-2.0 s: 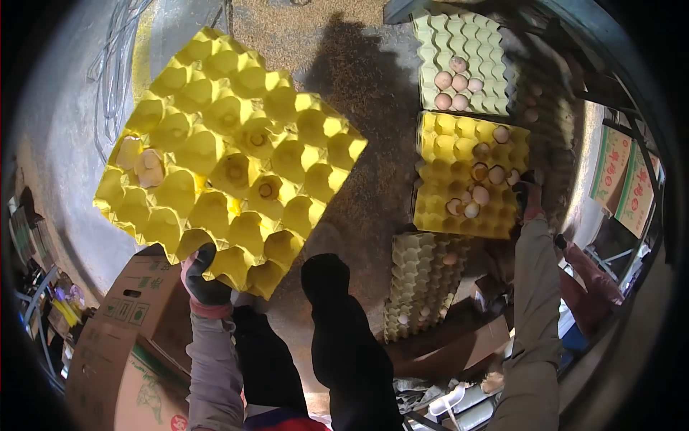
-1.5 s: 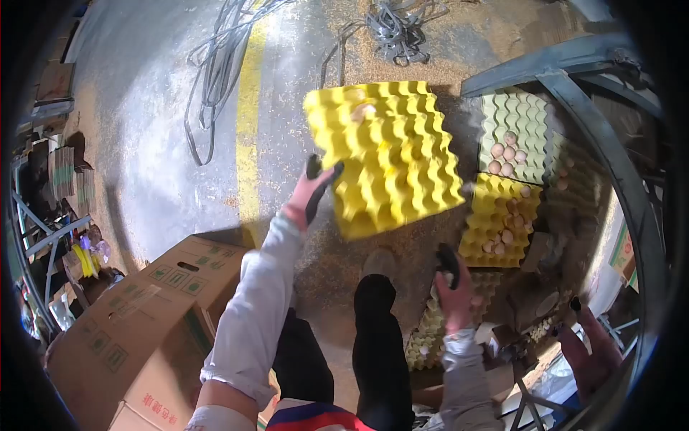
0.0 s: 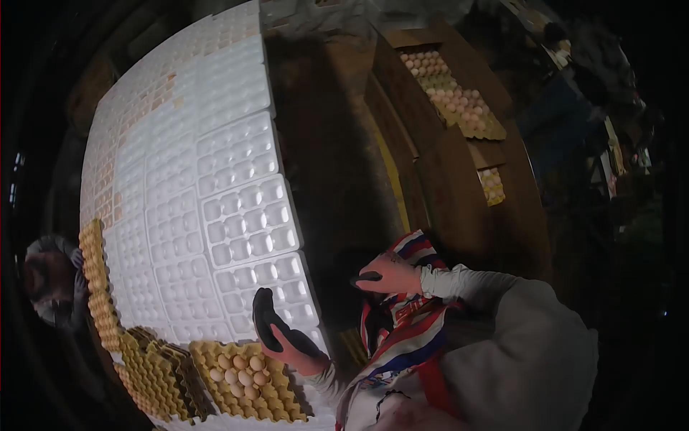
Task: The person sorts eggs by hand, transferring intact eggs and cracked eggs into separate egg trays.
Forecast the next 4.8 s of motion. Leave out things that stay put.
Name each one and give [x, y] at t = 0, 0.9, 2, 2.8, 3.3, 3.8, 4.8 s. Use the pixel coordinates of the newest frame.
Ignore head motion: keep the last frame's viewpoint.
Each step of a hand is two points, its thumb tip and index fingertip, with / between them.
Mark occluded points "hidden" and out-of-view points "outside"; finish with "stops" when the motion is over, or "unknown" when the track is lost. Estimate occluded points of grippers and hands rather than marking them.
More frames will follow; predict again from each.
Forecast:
yellow egg tray: [492, 185] [484, 184] [505, 187] [176, 186] [178, 193] stops
handful of eggs: hidden hidden hidden hidden hidden [122, 263] [110, 237]
handful of eggs: hidden hidden hidden hidden hidden [126, 179] [118, 148]
left hand: [271, 319]/[260, 297] [446, 175]/[444, 177] [464, 194]/[461, 187] [165, 243]/[155, 239] [148, 245]/[145, 261] [119, 272]/[117, 272] [103, 258]/[104, 234]
right hand: [358, 284]/[364, 280] [494, 159]/[488, 159] [430, 151]/[417, 147] [175, 138]/[174, 145] [135, 151]/[131, 151] [125, 183]/[123, 194] [112, 137]/[110, 154]

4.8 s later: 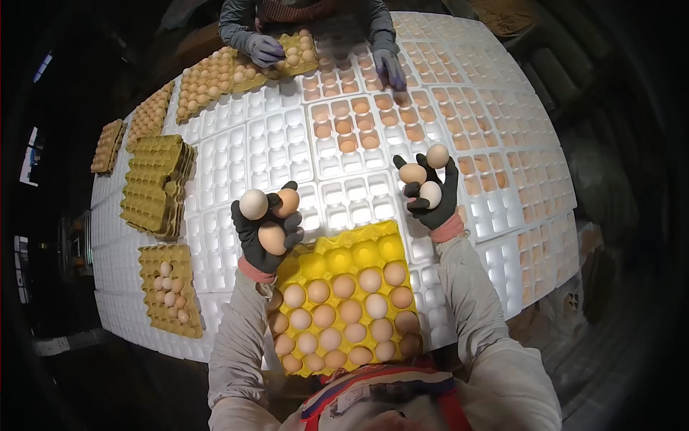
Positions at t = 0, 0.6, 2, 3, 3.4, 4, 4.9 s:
handful of eggs: [270, 215] [390, 138] hidden hidden hidden hidden hidden
handful of eggs: [426, 175] [437, 124] hidden hidden hidden hidden hidden
handful of eggs: hidden hidden [357, 315] [468, 308] [475, 204] hidden hidden
handful of eggs: hidden hidden [442, 310] [512, 219] [495, 212] hidden hidden
left hand: [235, 202]/[274, 194] [394, 154]/[399, 144] [374, 312]/[363, 313] [464, 342]/[472, 307] [473, 221]/[474, 209] [393, 249]/[381, 223] [279, 334]/[269, 307]
right hand: [448, 155]/[421, 155] [431, 119]/[435, 103] [443, 319]/[429, 286] [509, 230]/[518, 213] [507, 194]/[511, 177] [502, 183]/[504, 169] [347, 296]/[336, 270]

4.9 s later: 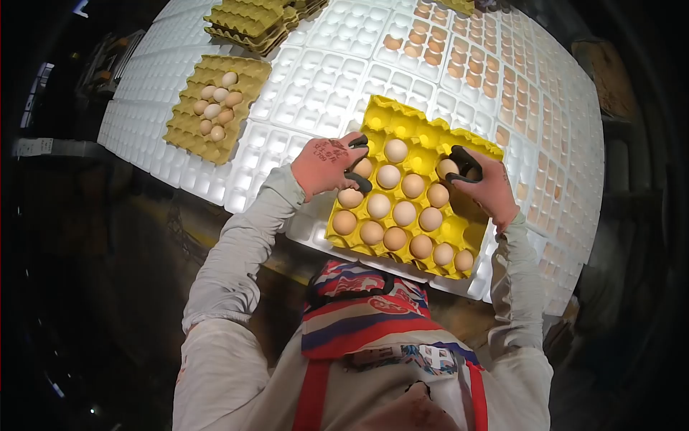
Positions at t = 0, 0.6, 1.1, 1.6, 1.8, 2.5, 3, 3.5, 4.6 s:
handful of eggs: [358, 169] [384, 174] [521, 142] [508, 152] [514, 148] [524, 174] hidden hidden hidden
handful of eggs: [449, 169] [437, 172] [525, 168] [535, 171] [535, 171] hidden hidden hidden hidden
handful of eggs: hidden hidden hidden hidden hidden hidden [376, 211] [407, 214] [413, 201]
handful of eggs: hidden hidden hidden hidden hidden hidden hidden [500, 238] [509, 267]
left hand: [349, 186]/[359, 151] [366, 216]/[389, 194] [499, 111]/[532, 126] [504, 164]/[506, 152] [511, 154]/[516, 149] [527, 199]/[541, 184] [387, 205]/[390, 178] [411, 224]/[423, 197] [427, 207]/[440, 174]
right hand: [456, 176]/[457, 149] [433, 187]/[439, 180] [520, 169]/[528, 161] [551, 155]/[559, 147] [556, 193]/[564, 182] [550, 225]/[558, 208] [467, 239]/[470, 220] [517, 242]/[510, 216] [531, 260]/[514, 241]

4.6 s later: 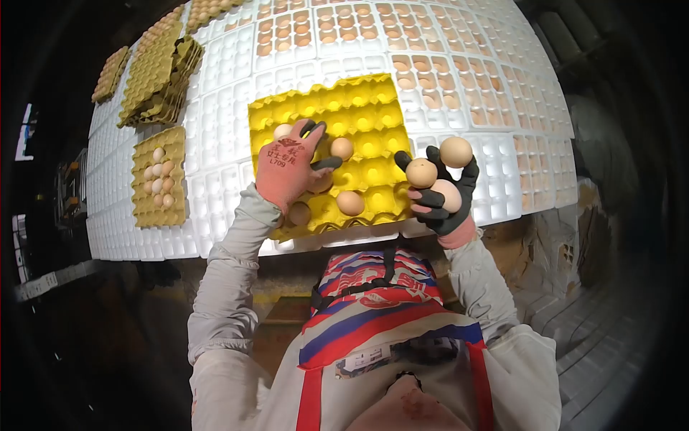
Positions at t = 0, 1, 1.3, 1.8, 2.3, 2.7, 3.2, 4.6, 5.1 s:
handful of eggs: [310, 167] [490, 157] [479, 145] hidden hidden hidden hidden hidden hidden
handful of eggs: [441, 175] [506, 149] [508, 154] hidden hidden hidden hidden hidden hidden
handful of eggs: hidden hidden hidden hidden [313, 149] [278, 133] [322, 116] hidden hidden
handful of brown eggs: hidden hidden hidden [274, 189] [261, 195] [235, 183] [239, 167] [213, 233] [253, 212]
left hand: [327, 165]/[321, 130] [480, 132]/[502, 146] [484, 155]/[474, 133] [458, 209]/[470, 188] [273, 203]/[252, 201] [230, 198]/[234, 188] [236, 181]/[236, 158] [205, 241]/[205, 216] [261, 229]/[254, 196]
right hand: [471, 154]/[429, 145] [501, 136]/[505, 122] [527, 164]/[535, 148] [489, 156]/[484, 137] [317, 155]/[312, 131] [273, 135]/[275, 121] [310, 127]/[306, 103] [298, 232]/[279, 202] [352, 222]/[342, 184]

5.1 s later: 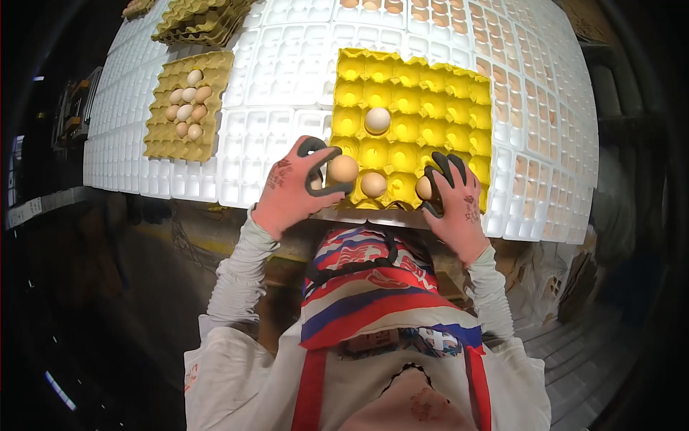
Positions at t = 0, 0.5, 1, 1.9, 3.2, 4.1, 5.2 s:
yellow egg tray: [411, 129] [411, 129] [411, 129] [411, 129] [412, 123] [187, 285] [234, 119]
handful of brown eggs: [338, 169] [494, 198] [517, 223] hidden hidden hidden hidden
brown egg: [427, 187] [516, 218] [531, 227] hidden hidden hidden hidden
left hand: [338, 191]/[338, 151] [483, 166]/[510, 183] [514, 242]/[524, 220] [309, 126]/[320, 113] [214, 115]/[196, 100] [164, 366]/[154, 365] [225, 276]/[232, 273]
right hand: [428, 207]/[433, 168] [518, 228]/[520, 206] [529, 236]/[542, 230] [375, 133]/[382, 93] [376, 201]/[382, 168] [193, 278]/[191, 274] [237, 137]/[241, 127]

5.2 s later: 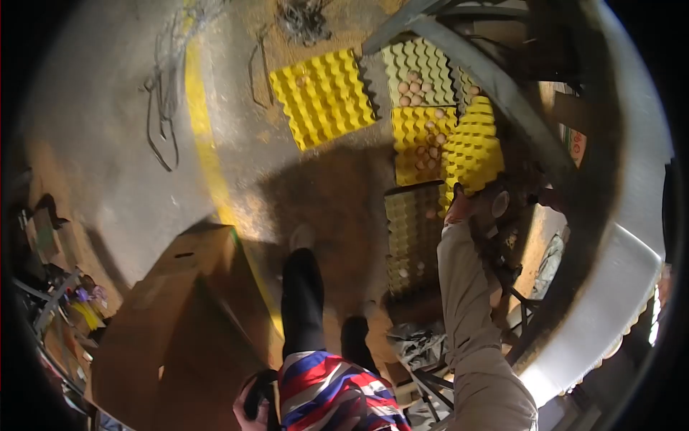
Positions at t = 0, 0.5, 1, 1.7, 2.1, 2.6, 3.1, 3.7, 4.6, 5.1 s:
yellow egg tray: [472, 151] hidden hidden [657, 284] [657, 285] hidden hidden hidden hidden hidden
left hand: [266, 393]/[268, 378] outside/[136, 391] unknown
right hand: [458, 177]/[469, 177] outside unknown

